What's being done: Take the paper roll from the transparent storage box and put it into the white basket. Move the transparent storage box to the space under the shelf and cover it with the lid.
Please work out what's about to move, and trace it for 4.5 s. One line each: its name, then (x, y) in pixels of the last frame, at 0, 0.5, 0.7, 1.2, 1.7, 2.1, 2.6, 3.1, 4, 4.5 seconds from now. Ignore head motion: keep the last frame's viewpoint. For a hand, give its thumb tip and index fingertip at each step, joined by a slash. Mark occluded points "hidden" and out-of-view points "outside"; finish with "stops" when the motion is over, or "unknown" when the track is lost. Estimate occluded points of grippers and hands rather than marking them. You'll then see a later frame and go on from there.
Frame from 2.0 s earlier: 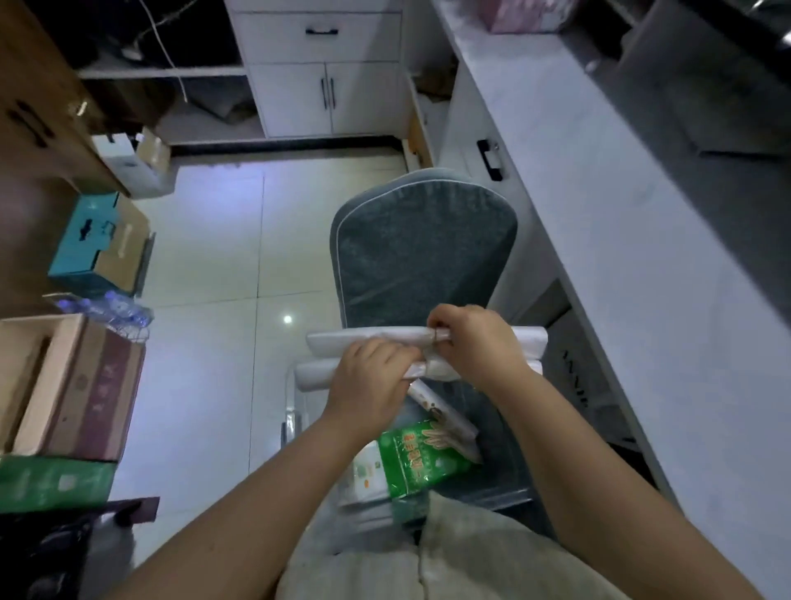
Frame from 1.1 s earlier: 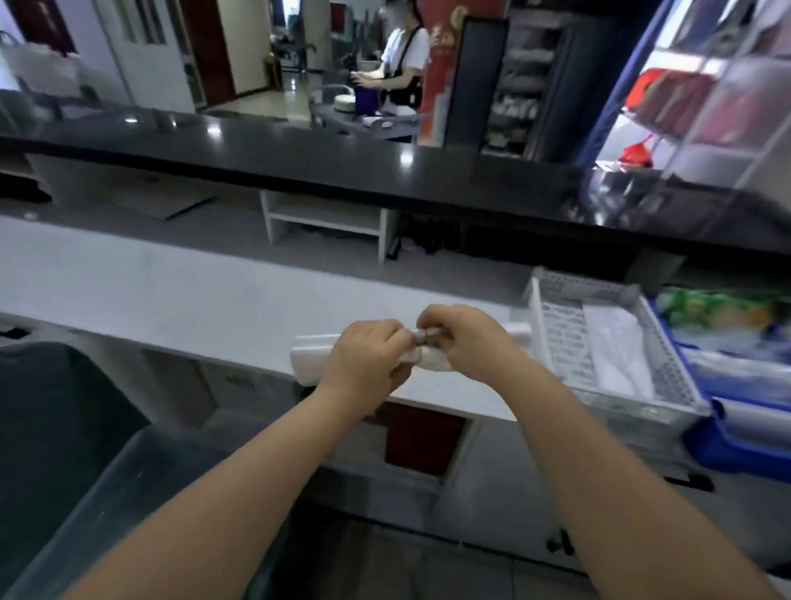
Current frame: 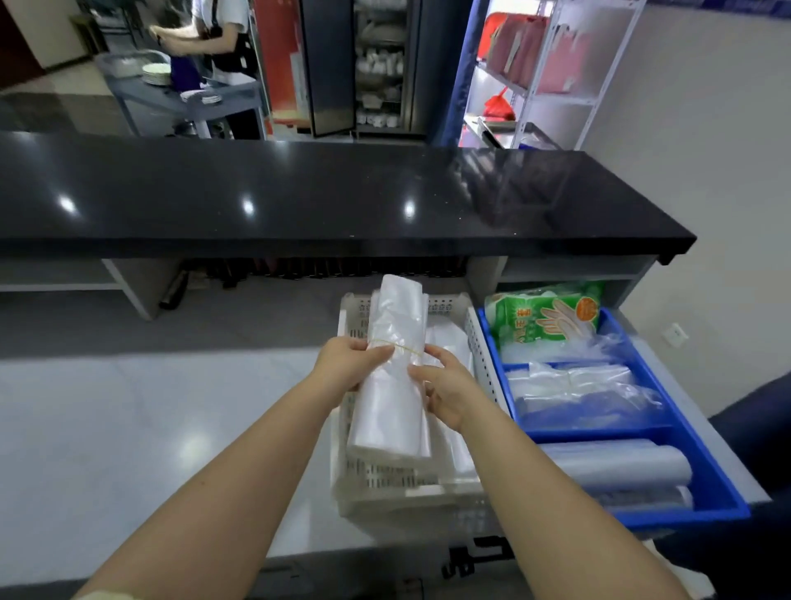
white paper roll bundle: (394, 369) (369, 392) (373, 408) stops
left hand: (392, 348)/(384, 358) (332, 358)/(328, 352) (313, 379)/(311, 362) outside outside unknown
right hand: (405, 371)/(415, 348) (378, 393)/(391, 364) (353, 393)/(345, 363) outside outside outside outside outside outside unknown

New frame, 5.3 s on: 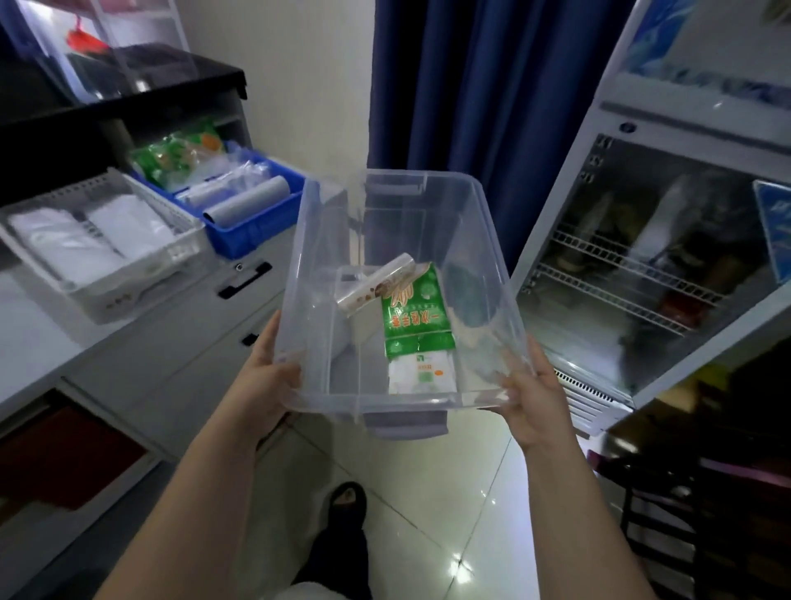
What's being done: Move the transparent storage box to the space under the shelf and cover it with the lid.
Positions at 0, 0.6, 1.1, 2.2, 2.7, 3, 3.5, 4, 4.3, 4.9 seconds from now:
transparent storage box: (402, 301) (406, 147) (373, 119) (241, 69) (159, 67) (95, 51) (9, 39) outside outside outside
left hand: (310, 371)/(301, 308) (360, 167)/(344, 138) (352, 145)/(335, 114) (240, 85)/(215, 72) (157, 80)/(131, 68) (92, 62)/(64, 50) (5, 46)/outside outside outside outside
right hand: (497, 377)/(512, 330) (469, 176)/(483, 155) (432, 120)/(431, 102) (283, 62)/(275, 55) (200, 60)/(192, 51) (142, 46)/(136, 39) (53, 35)/(52, 33) (5, 38)/(13, 40) outside outside

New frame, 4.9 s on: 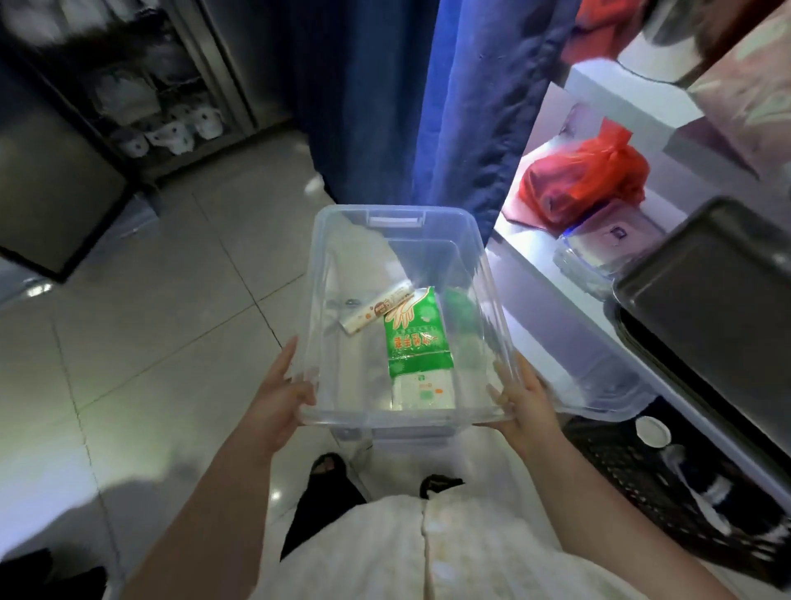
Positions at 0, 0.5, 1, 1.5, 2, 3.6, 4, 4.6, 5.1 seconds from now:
transparent storage box: (404, 324) (442, 368) (495, 340) (500, 337) (504, 320) (505, 310) stops
transparent plastic lid: (593, 377) (593, 377) (593, 377) (593, 377) (593, 377) (572, 370) (567, 372) (541, 361) (507, 312)
left hand: (312, 405)/(299, 341) (331, 353)/(358, 310) (415, 309)/(441, 278) (445, 290)/(451, 292) (465, 280)/(465, 274) (589, 382)/(579, 374) (539, 346)/(562, 340) (482, 335)/(505, 319) (443, 284)/(456, 276)
right hand: (496, 372)/(504, 347) (468, 467)/(499, 447) (516, 403)/(547, 394) (513, 391)/(547, 384) (534, 377)/(554, 373) (537, 414)/(543, 413) (540, 431)/(546, 436) (507, 444)/(527, 449) (504, 389)/(535, 394)

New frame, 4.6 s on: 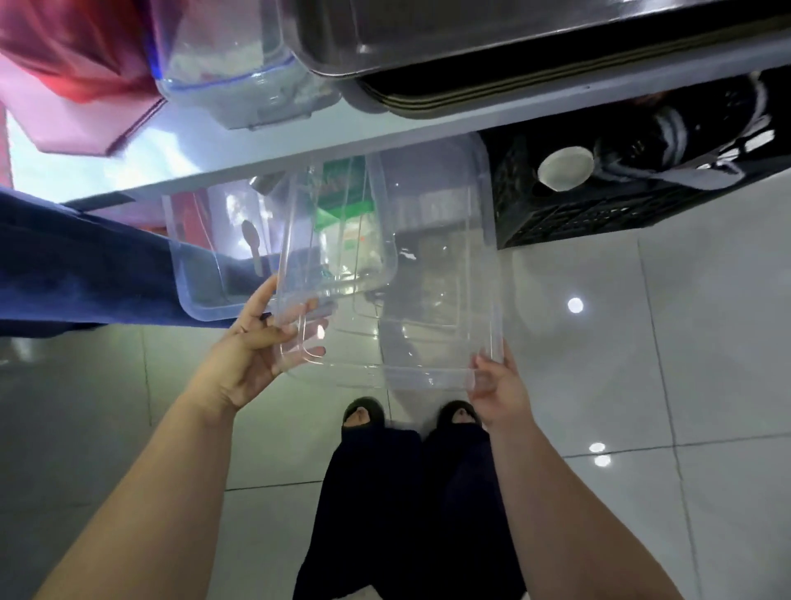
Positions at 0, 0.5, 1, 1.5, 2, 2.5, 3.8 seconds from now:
transparent storage box: (282, 235) (282, 235) (282, 235) (282, 235) (282, 235) (295, 239) (201, 232)
transparent plastic lid: (389, 260) (282, 267) (271, 245) (269, 249) (270, 241) (245, 240) (200, 227)
left hand: (295, 336)/(294, 276) (185, 336)/(189, 300) (186, 306)/(193, 306) (183, 311)/(187, 292) (200, 311)/(205, 312) (249, 319)/(211, 283) (250, 289)/(259, 248)
right hand: (472, 362)/(490, 335) (399, 337)/(430, 298) (390, 270)/(423, 243) (384, 276)/(411, 243) (388, 268)/(389, 257) (306, 309)/(321, 252) (309, 281)/(300, 246)

